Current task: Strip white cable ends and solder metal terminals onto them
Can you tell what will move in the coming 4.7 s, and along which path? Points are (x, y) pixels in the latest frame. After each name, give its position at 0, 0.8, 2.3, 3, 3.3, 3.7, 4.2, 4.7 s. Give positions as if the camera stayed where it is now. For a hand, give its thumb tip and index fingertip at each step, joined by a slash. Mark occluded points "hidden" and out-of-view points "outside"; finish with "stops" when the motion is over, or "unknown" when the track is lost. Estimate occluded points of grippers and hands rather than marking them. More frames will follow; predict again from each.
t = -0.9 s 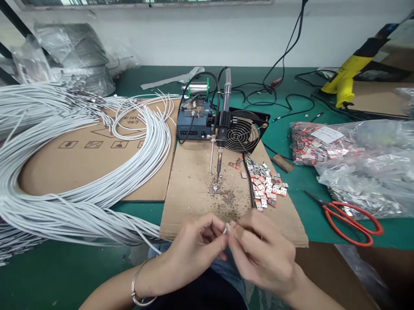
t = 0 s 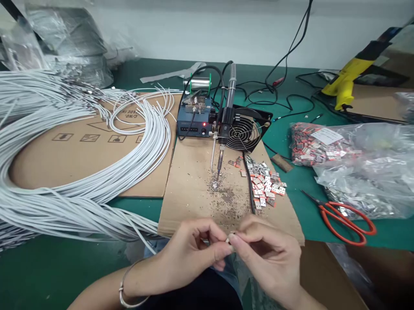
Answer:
white cable: (228, 241) (224, 246) (222, 233) (196, 225) (186, 220) (180, 222) (184, 208) (184, 209)
left hand: (235, 249)/(225, 255) (223, 244)/(221, 265) (234, 239)/(217, 244) (209, 199)/(203, 210) (211, 194)/(204, 200) (212, 186)/(209, 188) (211, 187)/(206, 193) (210, 191)/(204, 196)
right hand: (230, 239)/(238, 256) (229, 249)/(232, 256) (225, 232)/(225, 241) (260, 161)/(258, 165) (251, 166)/(250, 167) (251, 167)/(254, 171) (257, 173)/(253, 173) (291, 160)/(292, 161)

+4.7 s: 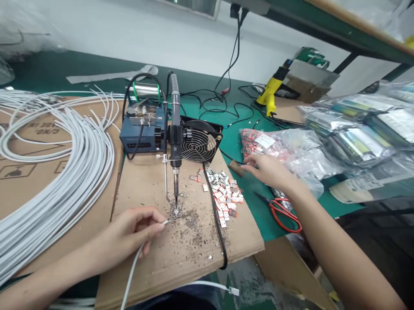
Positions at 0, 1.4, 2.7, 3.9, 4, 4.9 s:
white cable: (133, 269) (110, 295) (128, 280) (137, 277) (136, 276) (137, 270)
brown cleaning pad: (237, 168) (197, 201) hidden (235, 170) stops
left hand: (168, 229)/(162, 235) (138, 211)/(135, 218) (157, 219)/(148, 226) (174, 215)/(174, 216) stops
right hand: (243, 167)/(244, 167) (189, 202)/(192, 207) (214, 186)/(214, 188) (176, 207)/(180, 206) stops

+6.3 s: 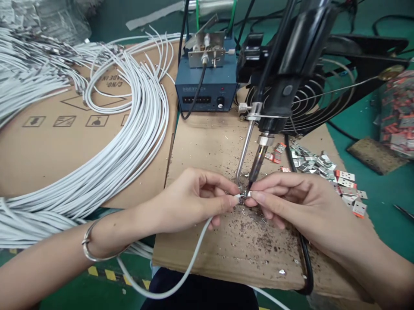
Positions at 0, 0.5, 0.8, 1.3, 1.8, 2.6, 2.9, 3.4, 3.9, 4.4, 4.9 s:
white cable: (193, 260) (193, 260) (192, 261) (190, 263) (186, 266) stops
left hand: (241, 204)/(238, 205) (241, 206)/(237, 205) (240, 206)/(237, 204) (240, 207)/(237, 206) (238, 201)/(229, 208) (241, 203)/(230, 208) (238, 201)/(228, 209) (237, 203)/(231, 211) stops
right hand: (249, 194)/(248, 196) (250, 194)/(250, 196) (250, 194)/(250, 194) (246, 203)/(248, 201) (245, 204)/(248, 202) (249, 201)/(249, 201) (243, 204)/(249, 201) (244, 206)/(250, 202) (248, 198)/(250, 202) (248, 199)/(251, 201) (246, 205)/(250, 202)

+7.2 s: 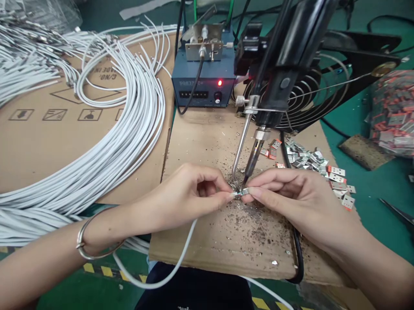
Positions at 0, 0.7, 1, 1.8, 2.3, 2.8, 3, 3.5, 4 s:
white cable: (183, 255) (182, 257) (186, 289) outside outside outside outside outside outside
metal USB terminal: (245, 191) (245, 196) (261, 232) outside outside outside outside outside outside
left hand: (235, 199)/(231, 207) (236, 207)/(233, 208) (247, 244)/(242, 245) outside outside outside outside outside outside
right hand: (244, 192)/(247, 192) (244, 203)/(246, 201) (265, 235)/(261, 243) outside outside outside outside outside outside

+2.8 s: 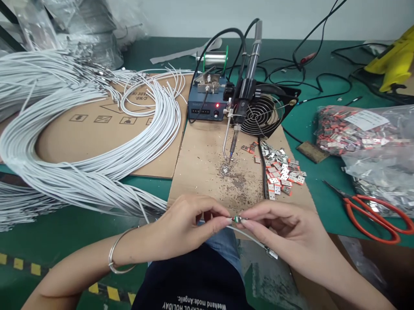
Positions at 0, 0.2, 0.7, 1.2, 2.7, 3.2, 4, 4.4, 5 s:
white cable: (238, 230) (236, 229) (195, 249) (196, 247) (184, 245) (238, 217) (230, 222) (206, 232) (204, 229)
metal USB terminal: (239, 220) (238, 222) (238, 217) (241, 216) (241, 208) (246, 210) (234, 216) (230, 209) (227, 209)
left hand: (230, 221)/(232, 225) (233, 224)/(233, 233) (238, 232)/(234, 226) (243, 226)/(239, 229) (235, 217)/(234, 222) (252, 225)/(235, 222) (234, 230)/(234, 239) (236, 219)/(229, 223) (232, 215)/(226, 220)
right hand: (239, 223)/(234, 224) (239, 226)/(233, 230) (238, 215)/(238, 225) (238, 212)/(241, 222) (242, 212)/(243, 206) (237, 216)/(242, 217) (235, 225)/(232, 230) (232, 218)/(228, 216) (228, 218)/(224, 217)

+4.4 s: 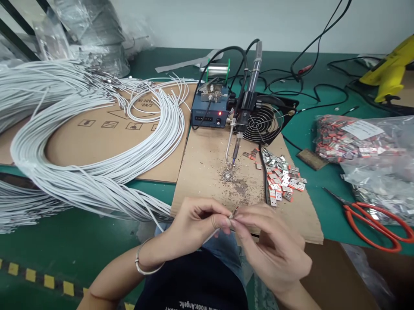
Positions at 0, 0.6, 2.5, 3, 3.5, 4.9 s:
white cable: (211, 236) (209, 233) (214, 229) (209, 220) (202, 229) (198, 232)
metal USB terminal: (234, 214) (231, 214) (239, 209) (232, 194) (212, 183) (212, 187)
red-handled scissors: (369, 222) (369, 222) (369, 222) (309, 225) (244, 228) (242, 223)
left hand: (240, 223)/(233, 227) (236, 219)/(230, 224) (234, 219)/(233, 218) (236, 203)/(223, 206) (217, 195)/(208, 202) (219, 199)/(205, 205)
right hand: (235, 223)/(232, 220) (232, 222)/(229, 221) (332, 211)/(336, 207) unknown

